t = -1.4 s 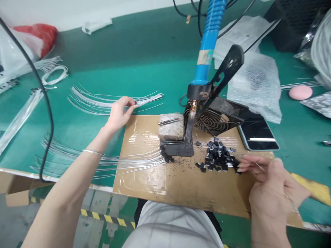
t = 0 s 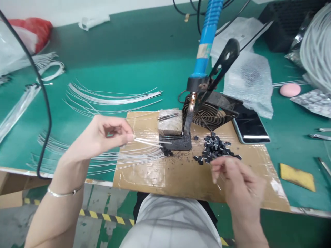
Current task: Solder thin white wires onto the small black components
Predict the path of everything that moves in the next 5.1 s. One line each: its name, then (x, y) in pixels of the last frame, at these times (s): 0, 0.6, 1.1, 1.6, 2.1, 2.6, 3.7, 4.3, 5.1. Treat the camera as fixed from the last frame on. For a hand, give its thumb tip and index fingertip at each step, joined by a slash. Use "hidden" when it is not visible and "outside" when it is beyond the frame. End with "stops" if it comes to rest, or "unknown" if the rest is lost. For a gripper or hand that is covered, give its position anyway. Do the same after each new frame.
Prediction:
small bunch of thin white wires: (115, 132) (112, 142) (116, 145) (115, 141) (115, 143) (116, 143) (118, 141) (117, 146) (117, 147)
thin silver solder wire: (232, 183) (203, 176) (200, 177) (203, 168) (206, 176) (205, 172) (208, 171) (209, 172) (210, 172)
left hand: (138, 137)/(131, 142) (147, 157)/(141, 165) (164, 166)/(166, 165) (176, 162)/(176, 168) (176, 160)/(176, 164) (176, 160)/(175, 165) (181, 159)/(176, 165) (178, 156)/(177, 162) (179, 158)/(178, 164)
right hand: (223, 162)/(212, 165) (175, 164)/(179, 174) (176, 164)/(181, 175) (209, 156)/(185, 163) (181, 162)/(177, 161) (181, 160)/(180, 163) (184, 157)/(181, 159) (182, 158)/(181, 159) (183, 160)/(182, 162)

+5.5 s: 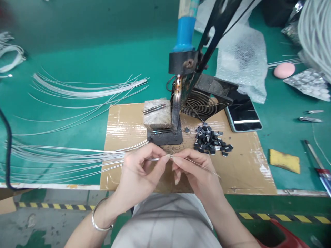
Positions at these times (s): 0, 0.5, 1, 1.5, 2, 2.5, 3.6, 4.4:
small bunch of thin white wires: (92, 154) (93, 155) (92, 156) (93, 156) (96, 153) (98, 151) (100, 141) (101, 137)
thin silver solder wire: (201, 166) (201, 169) (215, 168) (215, 168) (217, 169) (209, 169) (204, 169) (203, 165)
small black component: (187, 130) (187, 130) (187, 130) (189, 132) (182, 152) (175, 154) (175, 138) (175, 134)
left hand: (167, 159)/(166, 164) (168, 156)/(169, 162) (165, 155)/(166, 159) (165, 156)/(166, 161) (167, 155)/(169, 158) (170, 157)/(171, 162) (170, 141)/(170, 146) (169, 136)/(169, 140)
right hand: (174, 159)/(174, 162) (176, 156)/(174, 158) (187, 140)/(184, 141) (191, 133)/(188, 134) (181, 149)/(180, 151) (176, 150)/(173, 152) (184, 151)/(188, 159) (183, 146)/(187, 154)

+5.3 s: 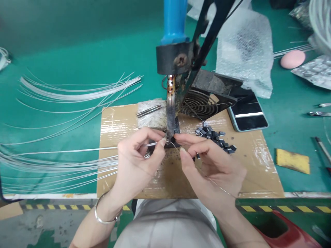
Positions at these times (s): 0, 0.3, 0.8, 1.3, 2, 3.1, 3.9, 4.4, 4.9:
right hand: (181, 153)/(185, 163) (180, 155)/(183, 162) (180, 154)/(182, 161) (180, 154)/(181, 162) (180, 153)/(181, 162) (178, 152)/(180, 160) (178, 152)/(179, 159) (177, 152)/(177, 158) (178, 152)/(177, 158)

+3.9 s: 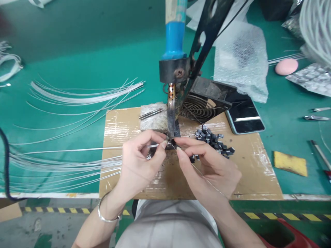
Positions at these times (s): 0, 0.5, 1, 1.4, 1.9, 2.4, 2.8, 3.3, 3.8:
thin silver solder wire: (200, 174) (199, 174) (199, 175) (199, 175) (198, 174) (198, 175) (198, 173) (198, 174) (210, 172)
left hand: (166, 144)/(167, 150) (166, 145)/(167, 150) (167, 144)/(168, 150) (166, 145)/(167, 150) (166, 145)/(167, 151) (166, 146)/(167, 152) (167, 145)/(168, 152) (166, 145)/(167, 152) (161, 152)/(166, 157)
right hand: (178, 153)/(179, 159) (177, 153)/(177, 158) (178, 152)/(177, 158) (178, 152)/(177, 158) (178, 152)/(177, 157) (178, 151)/(176, 156) (177, 151)/(176, 155) (177, 150)/(175, 154) (191, 147)/(192, 151)

